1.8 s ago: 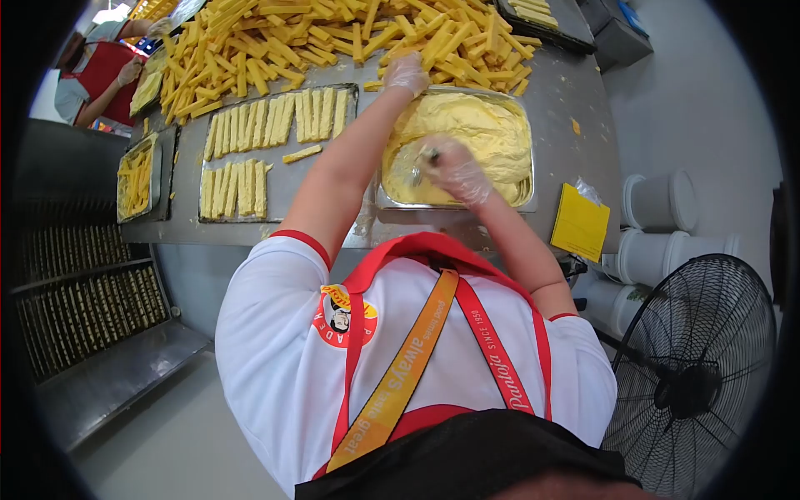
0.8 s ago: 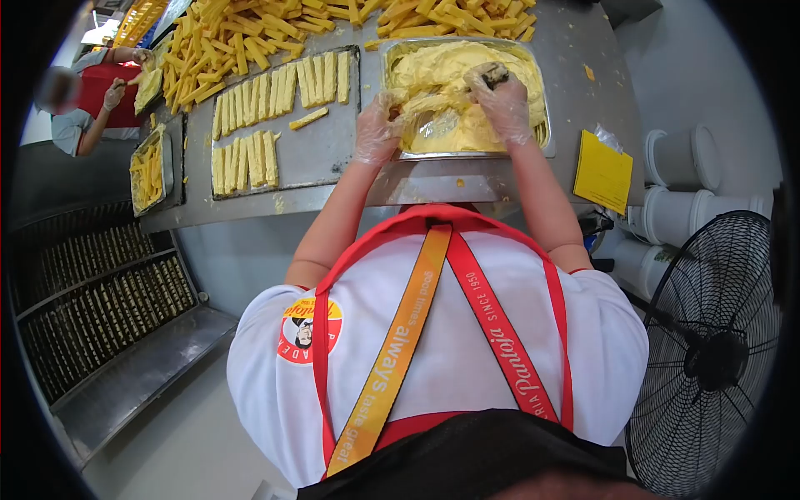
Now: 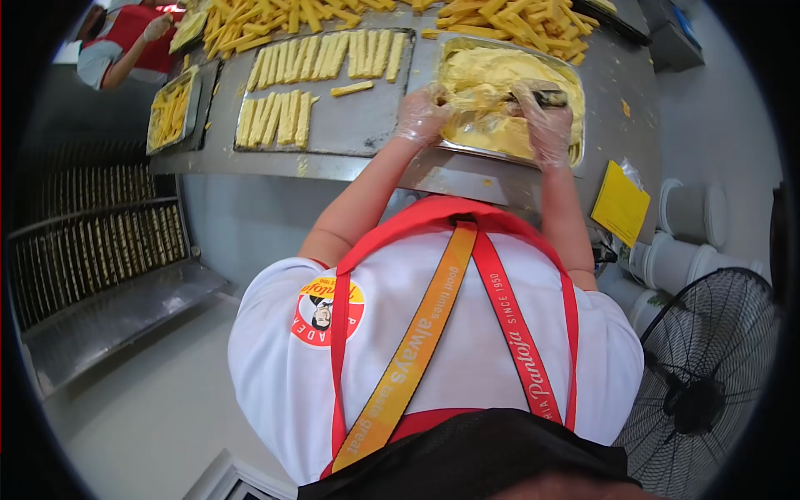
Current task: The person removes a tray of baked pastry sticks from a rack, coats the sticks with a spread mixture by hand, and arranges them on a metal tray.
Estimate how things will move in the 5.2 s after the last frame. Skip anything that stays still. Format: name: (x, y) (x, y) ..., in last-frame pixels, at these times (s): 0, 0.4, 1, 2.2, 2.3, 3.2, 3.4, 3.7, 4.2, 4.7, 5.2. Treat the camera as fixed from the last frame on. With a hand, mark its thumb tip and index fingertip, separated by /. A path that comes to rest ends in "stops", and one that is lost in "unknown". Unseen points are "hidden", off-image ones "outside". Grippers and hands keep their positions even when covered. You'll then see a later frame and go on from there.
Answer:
dark-handled spatula: (530, 97) (531, 103) (500, 106) (507, 86) (525, 74) (530, 97) (530, 94) (529, 91) (519, 92) (528, 76) (496, 93)
yellow pastry stick: (472, 99) (342, 98) (314, 111) stops
yellow pastry stick: hidden hidden hidden (487, 9) (483, 33) (470, 98) (471, 98) (470, 100) (326, 116) stops
left hand: (453, 110)/(445, 101) (333, 123)/(326, 123) (313, 132)/(298, 127) (472, 11)/(465, 4) (464, 39)/(460, 37) (452, 103)/(449, 92) (455, 101)/(449, 96) (448, 105)/(439, 96) (325, 141)/(318, 143) (352, 101)/(335, 91) (463, 12)/(466, 3)
right hand: (524, 87)/(522, 87) (522, 94)/(526, 93) (490, 104)/(493, 105) (497, 87)/(501, 88) (517, 73)/(524, 72) (518, 89)/(517, 86) (519, 93)/(524, 90) (516, 87)/(521, 89) (508, 86)/(513, 89) (516, 77)/(521, 77) (492, 83)/(496, 79)

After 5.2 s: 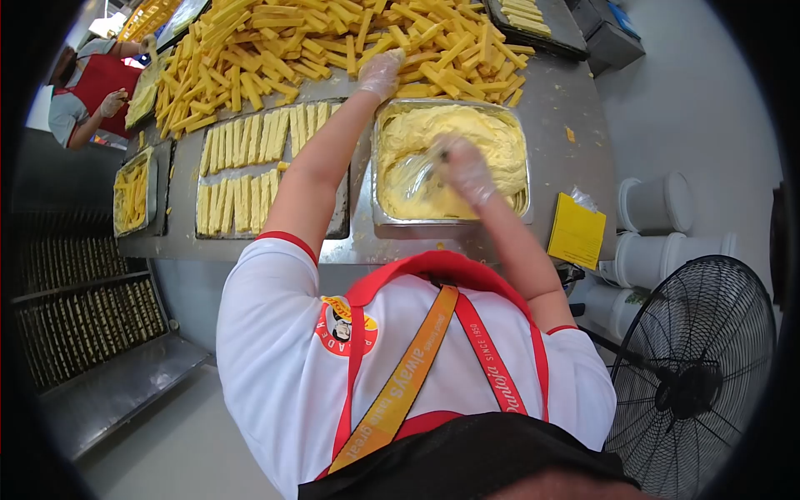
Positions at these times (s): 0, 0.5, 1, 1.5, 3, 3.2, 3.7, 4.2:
dark-handled spatula: (434, 162) (421, 186) (463, 144) (461, 156) (462, 136) (418, 182) (445, 150) (467, 142)
yellow pastry stick: (418, 59) (392, 76) (397, 178) (404, 172) (286, 199) stops
yellow pastry stick: hidden hidden hidden hidden hidden hidden (395, 65) (408, 165)
left hand: (396, 71)/(398, 61) (370, 82)/(372, 75) (384, 190)/(382, 168) (388, 181)/(383, 166) (302, 220)/(275, 220) (337, 147)/(315, 129) (391, 74)/(383, 67) (389, 177)/(386, 160)
right hand: (428, 153)/(433, 147) (422, 172)/(427, 168) (450, 153)/(456, 148) (443, 157)/(447, 152) (444, 144)/(449, 142) (408, 187)/(412, 179) (435, 153)/(439, 152) (456, 142)/(463, 135)

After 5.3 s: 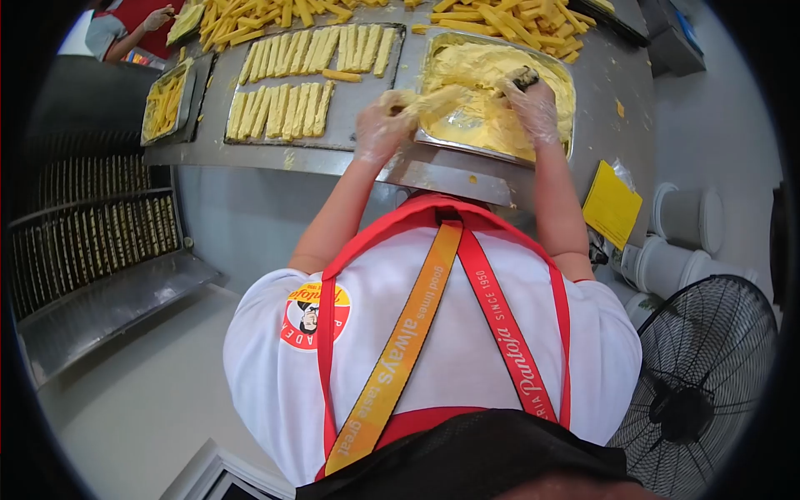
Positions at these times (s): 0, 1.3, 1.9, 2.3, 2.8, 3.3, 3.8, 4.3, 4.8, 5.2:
dark-handled spatula: (514, 82) (469, 94) (523, 74) (517, 77) (511, 89) (510, 88) (502, 87) (466, 98) (468, 92) (486, 98)
yellow pastry stick: (432, 100) hidden (335, 106) stops
yellow pastry stick: hidden outside (436, 35) (445, 97) (454, 91) (447, 99) (347, 103) hidden hidden hidden
left hand: (411, 111)/(406, 102) (415, 1)/(404, 2) (409, 43)/(406, 38) (424, 101)/(423, 83) (434, 101)/(427, 90) (428, 112)/(416, 105) (347, 136)/(338, 134) (389, 46)/(380, 28) (419, 1)/outside (407, 14)/(408, 5)
right hand: (503, 83)/(510, 87) (460, 84)/(467, 82) (505, 75)/(510, 76) (503, 77)/(513, 77) (493, 83)/(495, 85) (493, 88)/(499, 87) (481, 89)/(489, 86) (452, 99)/(458, 92) (452, 93)/(455, 95) (473, 104)/(477, 104)

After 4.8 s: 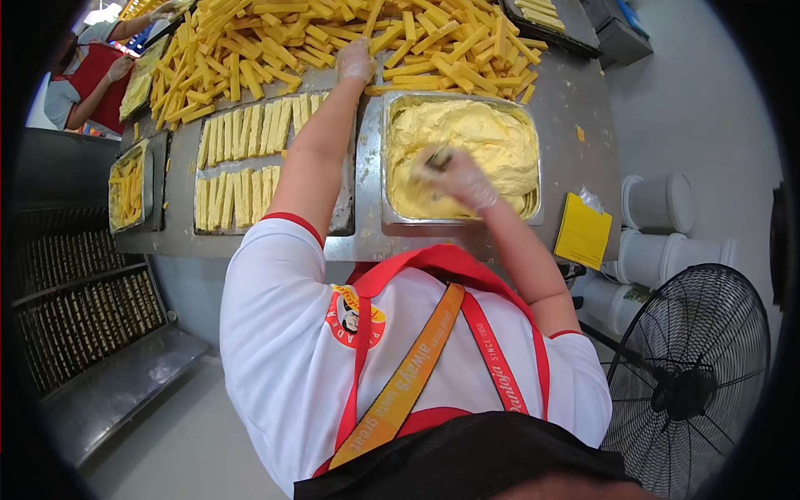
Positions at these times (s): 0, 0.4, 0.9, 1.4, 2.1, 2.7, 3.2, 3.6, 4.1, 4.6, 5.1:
dark-handled spatula: (434, 166) (452, 168) (479, 151) (473, 156) (475, 143) (480, 141) (482, 130) (479, 131) (448, 174) (461, 176) (483, 149)
yellow pastry stick: (384, 41) (385, 72) (416, 168) (420, 168) (424, 174) (325, 189) (326, 197) stops
yellow pastry stick: hidden hidden hidden hidden hidden hidden (418, 80) (418, 80) (411, 69) (407, 111) (423, 178)
left hand: (368, 56)/(366, 45) (361, 86)/(361, 74) (405, 185)/(398, 160) (400, 180)/(395, 164) (403, 194)/(406, 180) (328, 215)/(322, 218) (328, 173)/(303, 168) (388, 77)/(388, 70) (384, 78)/(387, 71) (376, 109)/(379, 99) (404, 184)/(401, 170)
right hand: (418, 172)/(421, 172) (440, 178)/(443, 174) (464, 149)/(465, 148) (459, 153)/(460, 152) (458, 145)/(460, 145) (465, 141)/(467, 143) (463, 130)/(470, 133) (461, 133)/(466, 130) (437, 169)/(444, 162) (453, 186)/(458, 181) (466, 157)/(472, 149)

